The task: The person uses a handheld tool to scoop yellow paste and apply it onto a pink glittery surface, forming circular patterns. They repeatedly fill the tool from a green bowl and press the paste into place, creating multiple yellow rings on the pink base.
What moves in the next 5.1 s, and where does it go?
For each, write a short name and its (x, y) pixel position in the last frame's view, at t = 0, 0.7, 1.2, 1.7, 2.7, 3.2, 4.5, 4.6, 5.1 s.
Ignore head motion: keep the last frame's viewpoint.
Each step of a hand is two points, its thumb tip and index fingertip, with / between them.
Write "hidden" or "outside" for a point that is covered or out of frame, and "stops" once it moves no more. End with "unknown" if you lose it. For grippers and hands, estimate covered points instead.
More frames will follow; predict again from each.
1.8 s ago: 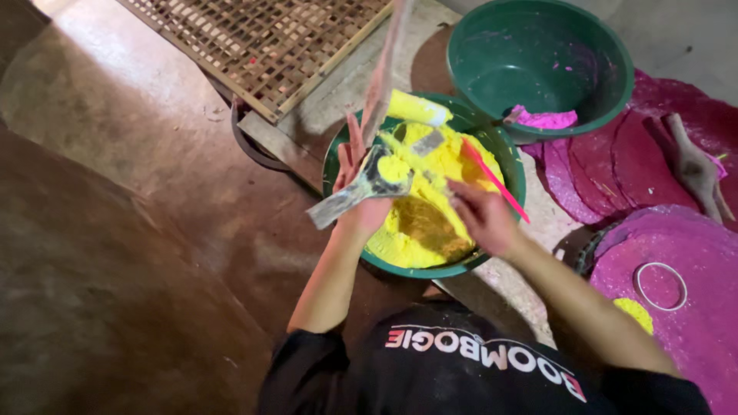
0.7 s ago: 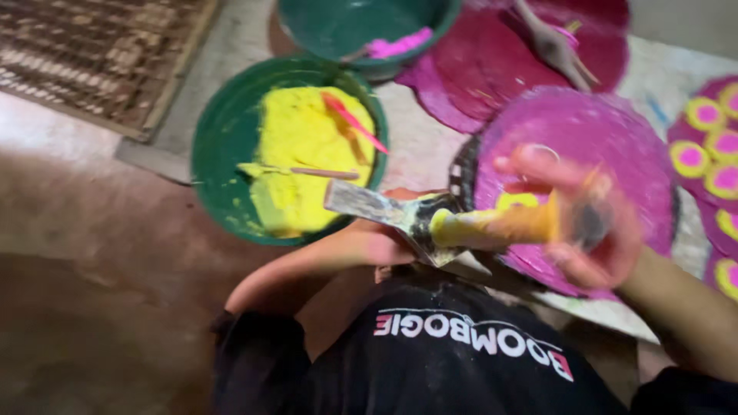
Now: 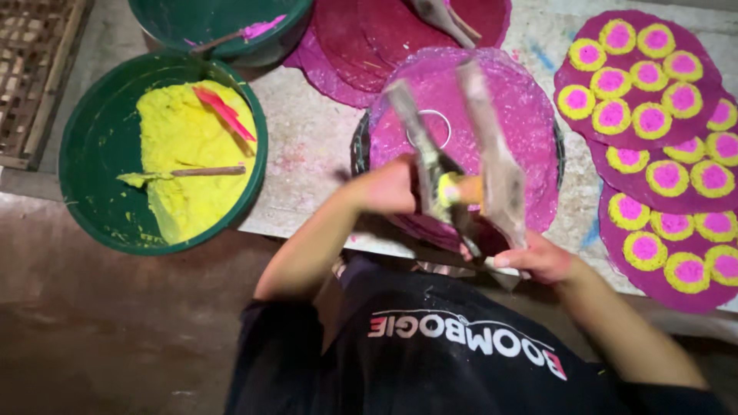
wooden press handle with brass barrel: (438, 187) (569, 166) (553, 162) (450, 177) (428, 139) (433, 133) (602, 184) (603, 186) (554, 180)
wooden press plunger: (498, 187) (615, 191) (599, 196) (508, 174) (454, 130) (462, 126) (648, 210) (651, 211) (595, 195)
white plastic ring mold: (429, 130) (429, 130) (429, 148) (420, 153) (420, 153) (420, 153) (439, 55) (455, 51) (455, 51)
round tray stacked with pink glittery mats: (461, 144) (460, 137) (471, 133) (471, 133) (471, 133) (471, 133) (471, 133) (488, 137) (486, 140)
left hand: (434, 207)/(449, 182) (392, 180)/(354, 142) (411, 173)/(417, 163) (397, 103)/(432, 87) (363, 65)/(379, 66) (382, 66)/(395, 67) (440, 157)/(441, 89) (434, 119)/(418, 62) (407, 159)/(398, 126)
right hand: (496, 264)/(465, 231) (538, 236)/(539, 200) (523, 233)/(528, 199) (516, 213)/(471, 228) (484, 158)/(483, 200) (487, 151)/(487, 171) (656, 245)/(585, 226) (654, 249)/(581, 230) (607, 227)/(547, 210)

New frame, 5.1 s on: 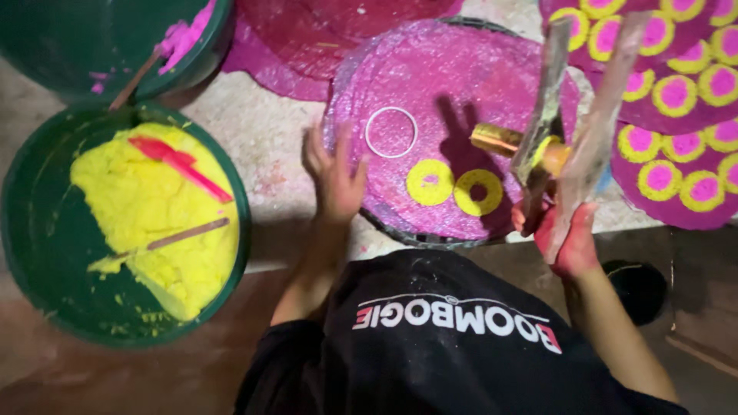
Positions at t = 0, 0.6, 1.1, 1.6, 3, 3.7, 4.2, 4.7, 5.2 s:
wooden press handle with brass barrel: (535, 152) (477, 156) (391, 136) (389, 127) (570, 129) (517, 119) (407, 149) (380, 131) (373, 114)
wooden press plunger: (583, 164) (525, 153) (409, 112) (408, 110) (609, 129) (554, 120) (425, 127) (389, 110) (380, 96)
white plastic ring mold: (391, 131) (375, 152) (384, 150) (384, 150) (384, 150) (391, 119) (387, 127) (384, 135) (384, 135)
left hand: (367, 158)/(346, 126) (390, 166)/(374, 120) (279, 68)/(306, 78) (305, 69)/(317, 81) (365, 77)/(337, 40) (381, 150)/(385, 135) (328, 76)/(348, 59) (294, 69)/(308, 87) (288, 49)/(301, 69)
right hand: (602, 206)/(532, 182) (544, 191)/(496, 200) (445, 122)/(464, 148) (433, 123)/(450, 124) (628, 172)/(558, 175) (575, 159)/(515, 156) (464, 131)/(464, 172) (415, 115)/(443, 141) (408, 103)/(419, 111)

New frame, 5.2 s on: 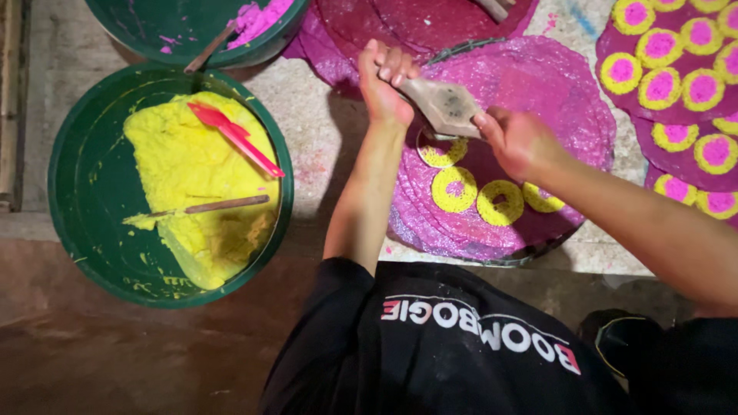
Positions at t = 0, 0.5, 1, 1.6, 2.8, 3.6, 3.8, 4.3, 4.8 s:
wooden press handle with brass barrel: (438, 122) (517, 106) (591, 165) (612, 183) (622, 193) (616, 193) (611, 193) (618, 195) (606, 188)
wooden press plunger: (450, 106) (541, 90) (617, 172) (639, 191) (648, 199) (641, 200) (635, 200) (640, 202) (629, 195)
yellow paste ring: (442, 148) (442, 148) (449, 148) (449, 149) (457, 148) (455, 151) (450, 150) (440, 149) (440, 151)
left hand: (371, 44)/(378, 66) (443, 68)/(451, 66) (441, 175)/(439, 164) (425, 181)/(438, 170) (462, 159)/(462, 149) (458, 163)/(459, 155) (461, 160)/(463, 154) (442, 124)/(444, 124) (422, 137)/(436, 129)
right hand: (478, 118)/(483, 129) (581, 105)/(580, 137) (635, 208)/(577, 211) (651, 232)/(596, 227) (655, 243)/(595, 234) (648, 243)/(588, 237) (647, 243)/(589, 235) (648, 244)/(595, 230) (639, 239)/(581, 234)

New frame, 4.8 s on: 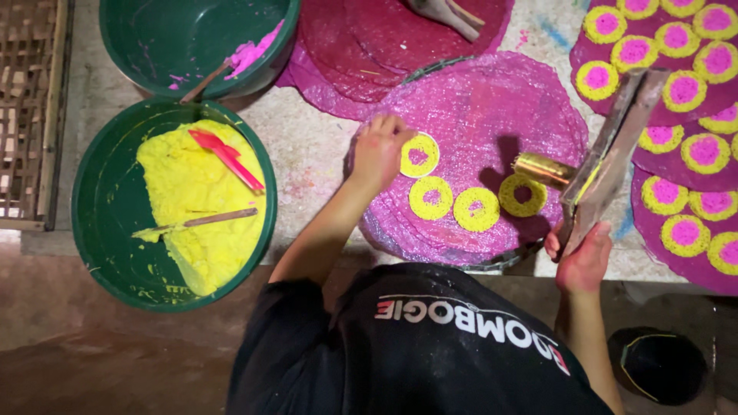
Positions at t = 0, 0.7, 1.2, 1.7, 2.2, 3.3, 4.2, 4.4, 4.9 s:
wooden press handle with brass barrel: (579, 180) (572, 178) (585, 175) (433, 367) outside (51, 325) (53, 327) (46, 322) (122, 272)
wooden press plunger: (601, 184) (598, 179) (609, 180) (491, 355) outside outside outside outside (88, 205)
white plastic ring mold: (416, 154) (418, 154) (442, 102) (423, 104) stops
wooden spatula stick: (196, 222) (196, 222) (196, 222) (196, 222) (196, 222) (183, 216) (185, 249) (213, 241) (137, 229)
left hand: (401, 144)/(413, 137) (416, 182)/(424, 115) (447, 143)/(447, 50) (474, 367)/(522, 313) outside (58, 295)/(5, 301) (57, 300)/(6, 308) (53, 297)/(3, 300) (146, 275)/(85, 245)
right hand: (614, 225)/(562, 227) (608, 219)/(566, 217) (600, 218)/(566, 217) (534, 361)/(533, 301) outside (186, 222)/(180, 203) (186, 251)/(181, 254) (204, 249)/(201, 250) (145, 220)/(132, 225)

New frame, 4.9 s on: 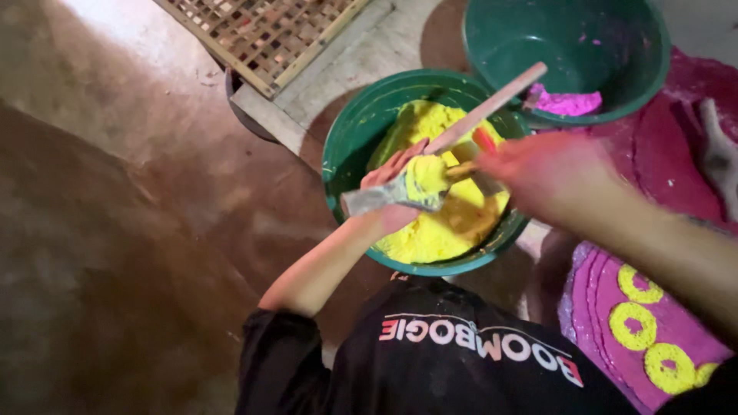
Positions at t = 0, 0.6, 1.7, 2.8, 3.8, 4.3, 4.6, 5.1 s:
wooden press handle with brass barrel: (420, 187) (423, 194) (384, 152) (359, 154) (425, 194) (601, 308) (619, 338) outside
wooden press plunger: (464, 129) (467, 142) (393, 78) (411, 95) (517, 107) (719, 411) (724, 380) outside
wooden spatula stick: (464, 171) (455, 206) (437, 183) (501, 150) (426, 187) (398, 201) stops
round tray stacked with pink glittery mats: (666, 323) (666, 323) (666, 323) (666, 323) (666, 323) (666, 323) (666, 323) (654, 298)
left hand: (432, 204)/(421, 148) (429, 210)/(434, 160) (393, 147)/(378, 122) (388, 178)/(377, 125) (446, 224)/(462, 195) (594, 333)/(618, 310) (631, 373)/(656, 357) (650, 221)/(641, 192)
right hand: (518, 180)/(488, 170) (464, 214)/(463, 200) (443, 201)/(436, 163) (523, 179)/(514, 169) (494, 181)/(523, 114) outside (720, 405)/outside outside/(725, 406)

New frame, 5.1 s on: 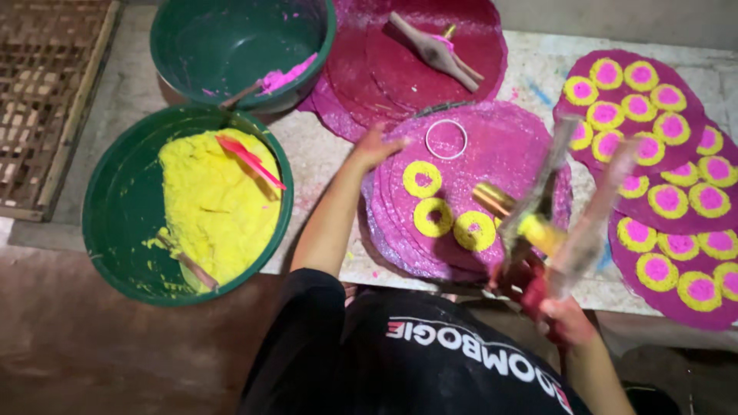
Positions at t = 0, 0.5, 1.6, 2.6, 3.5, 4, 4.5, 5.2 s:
wooden press handle with brass barrel: (521, 219) (534, 219) (435, 236) (431, 185) (459, 161) (542, 203) (591, 238) (465, 185)
wooden press plunger: (574, 248) (583, 246) (476, 224) (454, 182) (487, 163) (581, 225) (626, 267) (482, 176)
white plastic ring mold: (446, 138) (446, 138) (446, 138) (446, 138) (446, 138) (441, 181) (475, 188) (468, 195)
round tray stacked with pink glittery mats: (467, 191) (478, 207) (470, 187) stops
left hand: (411, 144)/(395, 124) (409, 237)/(380, 209) (390, 150)/(430, 134) (382, 123)/(394, 127) (419, 158)/(424, 157) (436, 220)/(437, 165) (470, 210)/(479, 163) (411, 116)/(423, 134)
right hand: (547, 304)/(508, 260) (530, 298)/(511, 258) (505, 253)/(466, 278) (474, 201)/(474, 218) (501, 188)/(490, 192) (584, 263)/(541, 252) (620, 305)/(577, 287) (501, 190)/(499, 215)

